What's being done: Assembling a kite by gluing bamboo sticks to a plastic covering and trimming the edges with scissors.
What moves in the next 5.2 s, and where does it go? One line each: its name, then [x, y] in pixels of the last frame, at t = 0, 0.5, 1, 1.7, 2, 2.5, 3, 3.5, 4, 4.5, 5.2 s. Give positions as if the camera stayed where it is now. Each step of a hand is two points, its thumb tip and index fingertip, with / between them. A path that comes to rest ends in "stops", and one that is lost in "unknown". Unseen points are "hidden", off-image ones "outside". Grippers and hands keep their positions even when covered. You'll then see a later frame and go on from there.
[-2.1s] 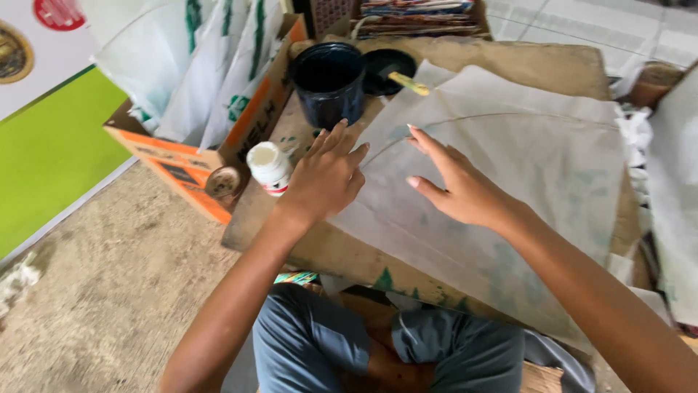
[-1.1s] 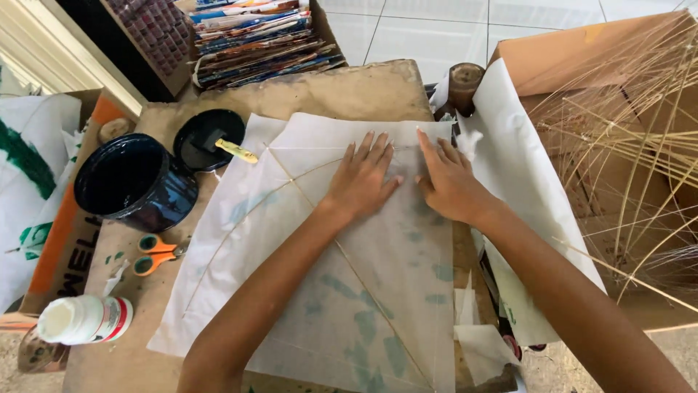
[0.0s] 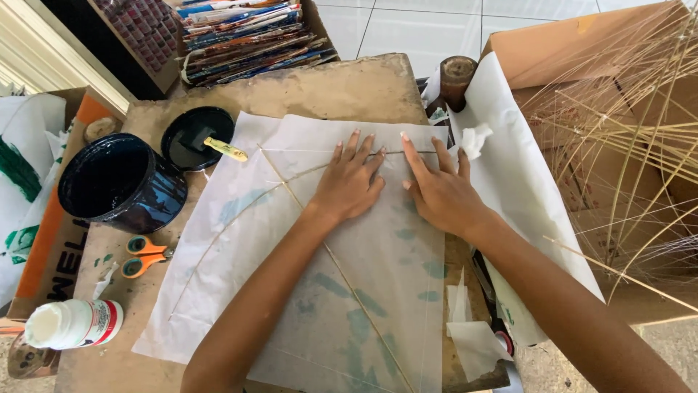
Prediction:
left hand: [380, 177]/[385, 154] [377, 178]/[385, 154] [376, 176]/[384, 154] [376, 178]/[385, 153] [378, 178]/[385, 152] [392, 174]/[398, 144] [393, 175]/[398, 141] [383, 175]/[396, 139] [382, 176]/[395, 141] stops
right hand: [409, 184]/[404, 141] [409, 178]/[416, 132] [412, 182]/[428, 134] [401, 190]/[411, 138] [404, 190]/[416, 136] [404, 188]/[416, 137] [410, 185]/[424, 135] [404, 186]/[417, 139] [405, 184]/[425, 136] [407, 183]/[418, 137] [407, 182]/[418, 140]

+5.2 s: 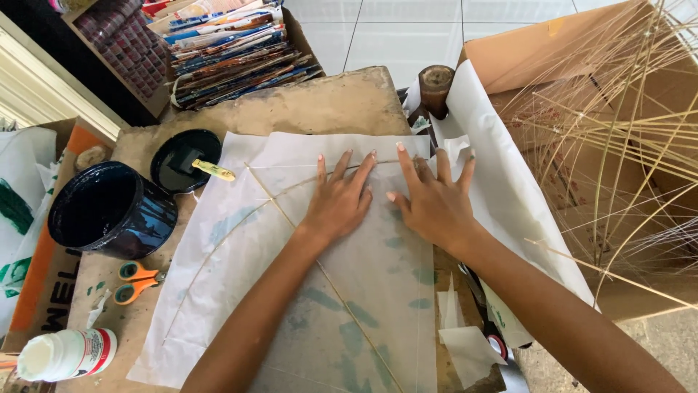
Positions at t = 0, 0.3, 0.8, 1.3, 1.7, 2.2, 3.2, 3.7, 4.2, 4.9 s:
black and pink handled scissors: [485, 319] [485, 319] [485, 319] [485, 319] [485, 319] [478, 315] [398, 273] [348, 241] [376, 240] [401, 255]
left hand: [368, 188]/[376, 155] [368, 189]/[376, 155] [363, 183]/[370, 146] [353, 190]/[358, 155] [378, 244]/[384, 213] [411, 283]/[416, 261] [394, 277]/[397, 241] [334, 258]/[339, 251] [365, 250]/[366, 241] [325, 271]/[320, 246]
right hand: [392, 191]/[400, 150] [388, 196]/[391, 154] [394, 187]/[399, 147] [416, 193]/[414, 153] [450, 274]/[439, 226] [466, 301]/[457, 250] [389, 239]/[397, 174] [367, 253]/[383, 180] [389, 294]/[370, 223] [393, 310]/[382, 238]

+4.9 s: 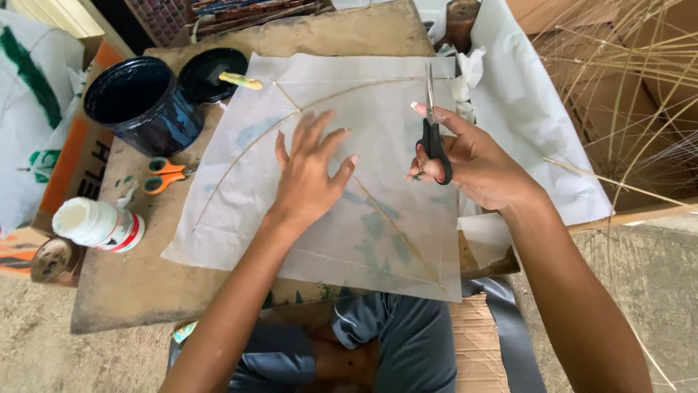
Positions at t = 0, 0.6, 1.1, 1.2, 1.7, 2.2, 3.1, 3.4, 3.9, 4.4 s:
white plastic kite with bamboo frame: [330, 175] [333, 183] [348, 178] [349, 173] [343, 159] [341, 157] [354, 163] [358, 159] [339, 163] [340, 171]
black and pink handled scissors: [431, 129] [403, 138] [414, 134] [417, 133] [440, 114] [393, 139] [421, 129] [410, 141] [414, 145] [429, 145]
left hand: [351, 160]/[348, 136] [358, 215]/[343, 172] [364, 221]/[356, 165] [362, 215]/[355, 159] [344, 203]/[341, 145] [343, 194]/[338, 148] [366, 208]/[356, 153] [373, 204]/[362, 146] [372, 197]/[344, 148] [329, 203]/[322, 155]
right hand: [423, 170]/[414, 111] [406, 187]/[379, 122] [417, 181]/[389, 118] [419, 180]/[391, 118] [443, 142]/[415, 110] [382, 180]/[377, 140] [442, 142]/[382, 117] [413, 168]/[375, 126] [405, 179]/[380, 132] [418, 182]/[399, 132]

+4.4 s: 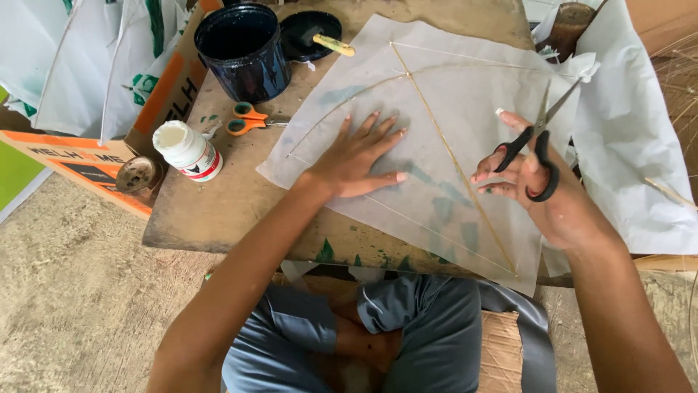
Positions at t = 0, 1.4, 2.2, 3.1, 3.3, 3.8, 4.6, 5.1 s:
white plastic kite with bamboo frame: [423, 147] [431, 145] [433, 168] [437, 168] [428, 171] [442, 164] [452, 130] [454, 139]
black and pink handled scissors: [539, 133] [450, 164] [469, 149] [515, 151] [512, 151] [533, 148] [527, 168] [471, 224]
left hand: [404, 177]/[405, 130] [400, 176]/[386, 138] [381, 195]/[375, 158] [416, 220]/[419, 173] [411, 225]/[413, 176] [440, 201]/[431, 156] [435, 170]/[437, 128] [417, 248]/[411, 183]
right hand: [532, 163]/[502, 117] [423, 191]/[426, 145] [450, 173]/[449, 134] [496, 179]/[486, 131] [494, 180]/[483, 132] [515, 176]/[500, 130] [541, 182]/[484, 156] [469, 245]/[438, 215]

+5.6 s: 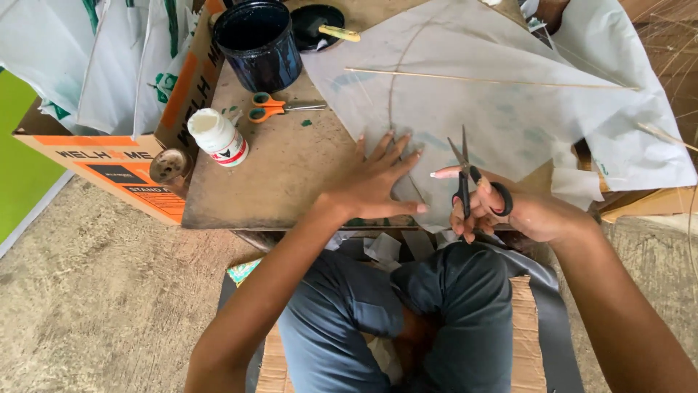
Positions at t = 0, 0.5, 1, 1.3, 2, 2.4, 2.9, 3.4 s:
white plastic kite with bamboo frame: [458, 104] [475, 98] [476, 94] [476, 91] [470, 92] [470, 92] [470, 92] [477, 107]
black and pink handled scissors: [466, 175] [497, 176] [465, 159] [455, 154] [462, 146] [473, 144] [459, 211] [451, 234]
left hand: [426, 209]/[422, 148] [434, 203]/[430, 138] [413, 179]/[395, 124] [411, 164]/[394, 127] [420, 171]/[400, 136] [417, 175]/[404, 139] [419, 220]/[403, 200] [419, 219]/[421, 210]
right hand: [472, 183]/[434, 176] [515, 187]/[460, 176] [479, 158]/[435, 165] [470, 160]/[424, 158] [473, 164]/[427, 151] [497, 148]/[433, 157] [478, 198]/[442, 242] [471, 232]/[434, 255]

